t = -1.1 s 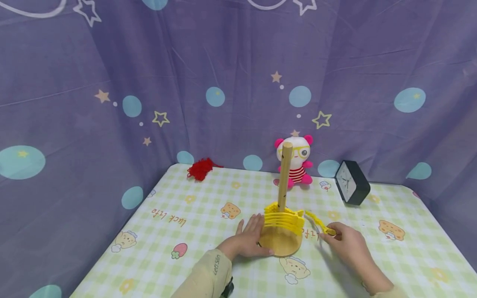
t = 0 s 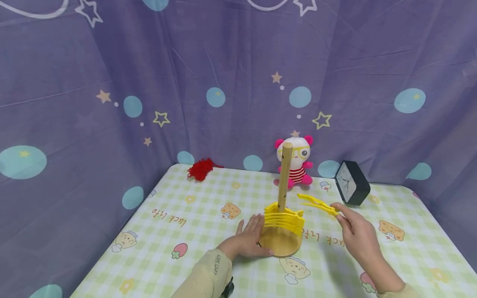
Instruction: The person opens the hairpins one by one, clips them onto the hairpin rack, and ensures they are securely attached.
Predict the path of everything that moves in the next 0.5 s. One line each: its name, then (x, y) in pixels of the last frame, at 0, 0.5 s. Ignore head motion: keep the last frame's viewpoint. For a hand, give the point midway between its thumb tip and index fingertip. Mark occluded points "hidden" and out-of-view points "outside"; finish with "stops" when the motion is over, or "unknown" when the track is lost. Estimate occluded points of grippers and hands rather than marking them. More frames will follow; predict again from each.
yellow hair clip: (319, 204) (301, 203)
right hand: (328, 209) (307, 209)

